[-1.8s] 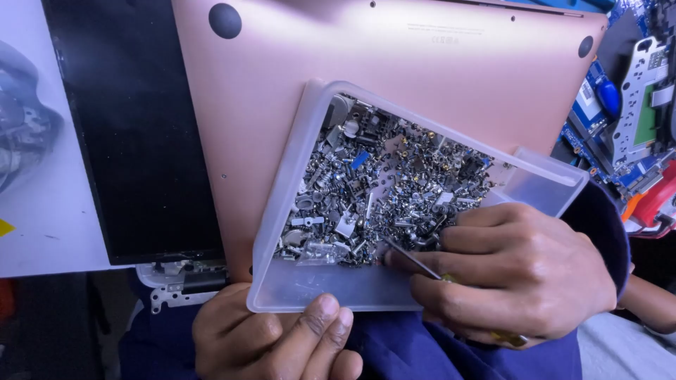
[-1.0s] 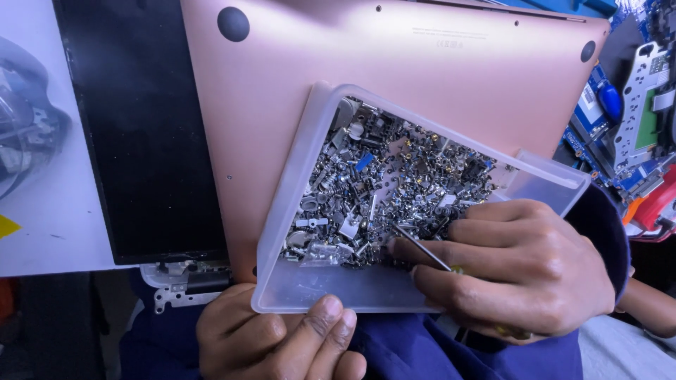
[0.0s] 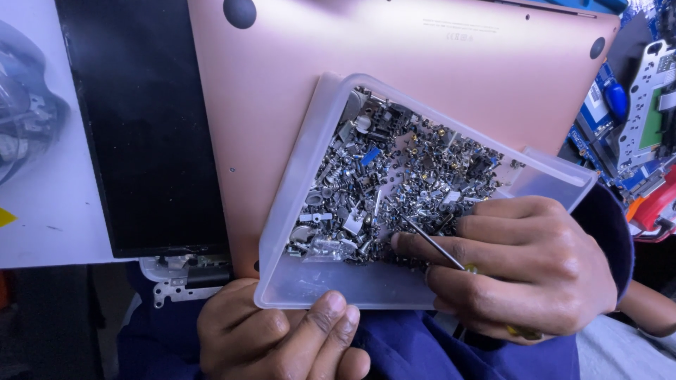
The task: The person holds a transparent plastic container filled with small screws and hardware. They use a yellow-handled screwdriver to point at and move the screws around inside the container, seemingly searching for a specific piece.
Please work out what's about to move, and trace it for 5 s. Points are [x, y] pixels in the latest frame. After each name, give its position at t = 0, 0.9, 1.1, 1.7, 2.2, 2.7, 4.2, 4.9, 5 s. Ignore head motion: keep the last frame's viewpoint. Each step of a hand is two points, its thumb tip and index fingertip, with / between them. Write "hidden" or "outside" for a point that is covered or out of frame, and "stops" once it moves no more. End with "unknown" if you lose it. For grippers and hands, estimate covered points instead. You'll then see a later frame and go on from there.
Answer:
yellow-handled screwdriver: [470, 272] [478, 268] [462, 272] [460, 268] [453, 278] [460, 280] [451, 300] [442, 296] [458, 287]
left hand: [363, 363]/[356, 316] [363, 364]/[354, 315] [364, 366]/[354, 315] [362, 365]/[356, 314] [363, 367]/[357, 315] [364, 364]/[355, 315] [358, 354]/[346, 316] [359, 346]/[342, 314] [355, 339]/[340, 316]
right hand: [454, 303]/[434, 277] [456, 291]/[442, 275] [434, 289]/[431, 278] [443, 282]/[426, 270] [428, 287]/[424, 279] [454, 306]/[424, 280] [438, 314]/[431, 302] [426, 303]/[429, 299] [437, 304]/[439, 289]

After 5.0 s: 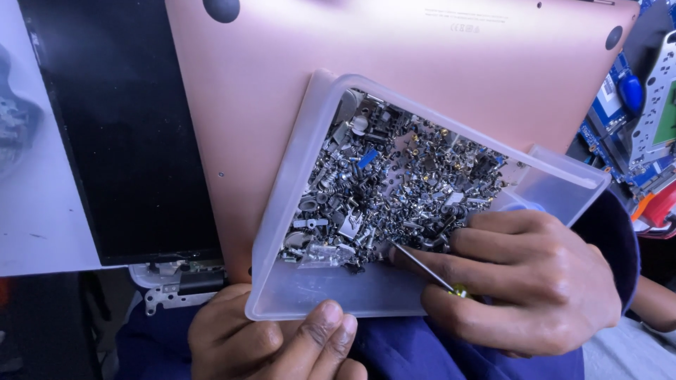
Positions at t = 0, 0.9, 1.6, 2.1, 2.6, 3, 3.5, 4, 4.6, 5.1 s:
yellow-handled screwdriver: [459, 293] [469, 302] [454, 303] [433, 292] [432, 290] outside outside outside outside outside
left hand: [352, 345]/[338, 319] [353, 352]/[341, 319] [359, 355]/[340, 319] [352, 356]/[341, 321] [359, 366]/[351, 325] outside/[347, 342] outside outside outside outside
right hand: [438, 312]/[440, 294] [461, 321]/[445, 304] [448, 333]/[459, 315] [448, 316]/[430, 304] [444, 314]/[431, 303] outside outside outside outside outside

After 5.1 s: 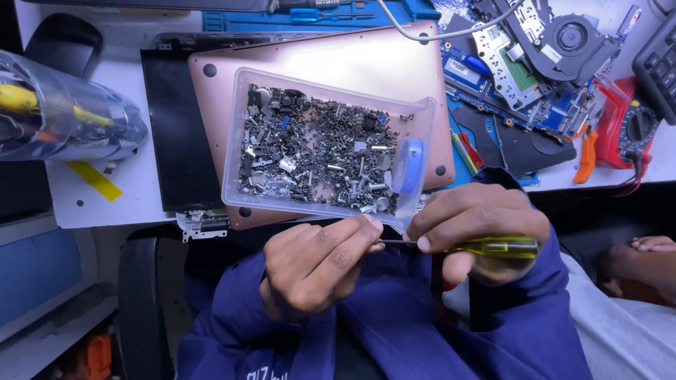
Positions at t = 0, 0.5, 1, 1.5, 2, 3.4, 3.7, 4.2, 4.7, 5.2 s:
yellow-handled screwdriver: [475, 246] [475, 256] [465, 271] [478, 266] [471, 281] [200, 250] [190, 243] [194, 244] [178, 244] [183, 241]
left hand: [371, 247]/[379, 226] [369, 249]/[381, 229] [386, 279]/[395, 253] [386, 280]/[376, 252] [213, 238]/[211, 223] [160, 190]/[177, 179] [153, 196]/[170, 181] [156, 200]/[171, 184] [149, 194]/[170, 184] [156, 199]/[165, 187]
right hand: [449, 279]/[425, 248] [437, 283]/[421, 256] [443, 269]/[429, 259] [455, 280]/[437, 251] [458, 303]/[423, 260] [203, 257]/[199, 244] [195, 252]/[184, 241] [197, 249]/[192, 240] [199, 256]/[153, 240] [191, 257]/[169, 247]

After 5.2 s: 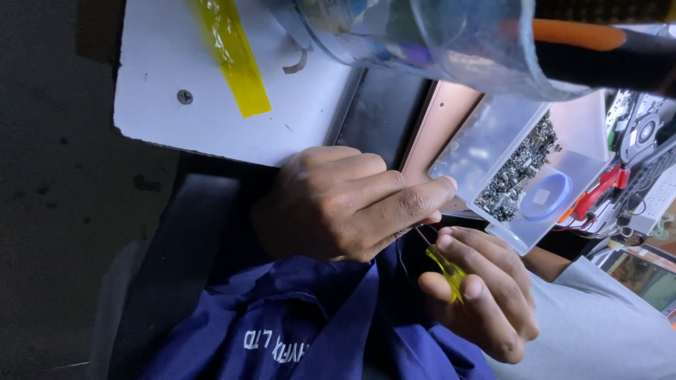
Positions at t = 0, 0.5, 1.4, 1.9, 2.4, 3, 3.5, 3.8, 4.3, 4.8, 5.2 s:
yellow-handled screwdriver: [441, 262] [438, 272] outside outside outside outside [665, 237] [592, 243] [606, 234] [623, 225] [605, 238]
left hand: [444, 200]/[451, 183] [444, 208]/[446, 188] [474, 258]/[465, 212] [546, 329]/[558, 313] [565, 270]/[557, 249] [511, 217]/[507, 200] [503, 212]/[501, 198] stops
right hand: [431, 280]/[478, 288] [434, 325]/[479, 296] outside outside outside/[643, 240] outside/[664, 219] [657, 242]/[602, 216] [586, 233]/[557, 224] [593, 222]/[576, 219] [607, 213]/[577, 205] [599, 226]/[561, 223]

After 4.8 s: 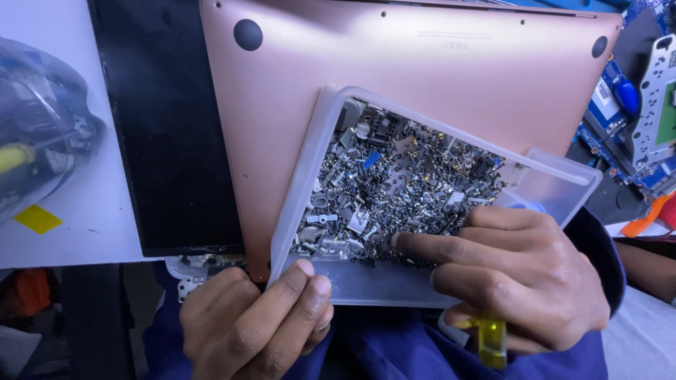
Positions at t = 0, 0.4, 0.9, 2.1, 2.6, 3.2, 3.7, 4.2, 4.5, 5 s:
yellow-handled screwdriver: [489, 336] [475, 348] [474, 340] [502, 331] [516, 326] [464, 334] [457, 334] [488, 328] [471, 329] [465, 327]
right hand: [453, 317]/[441, 290] [450, 333]/[434, 310] [443, 323]/[437, 298] [468, 317]/[448, 293] [475, 316]/[455, 290] [431, 307]/[435, 293] [438, 315]/[430, 293] [452, 298]/[447, 284] [436, 297]/[437, 280] [438, 293]/[434, 275]

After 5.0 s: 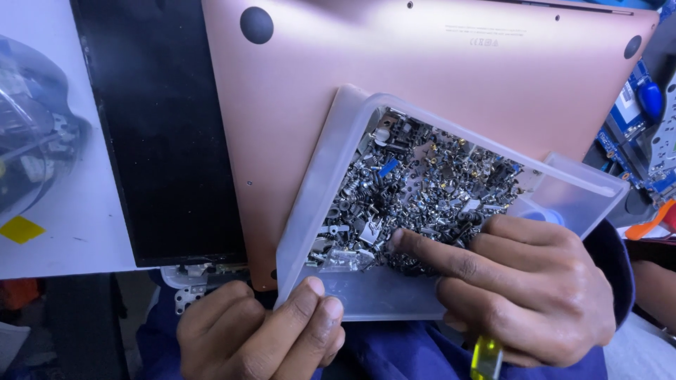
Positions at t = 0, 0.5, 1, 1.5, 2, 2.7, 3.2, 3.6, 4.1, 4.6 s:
yellow-handled screwdriver: [487, 353] [517, 354] [518, 357] [484, 353] [494, 358] [476, 350] [492, 353] [479, 354] [499, 345] [493, 345]
right hand: [458, 317]/[451, 293] [487, 320]/[469, 298] [477, 314]/[469, 298] [459, 315]/[453, 299] [464, 316]/[452, 298] [446, 301]/[440, 285] [451, 309]/[438, 281] [435, 292]/[428, 277] [459, 298]/[444, 268] [462, 294]/[448, 281]

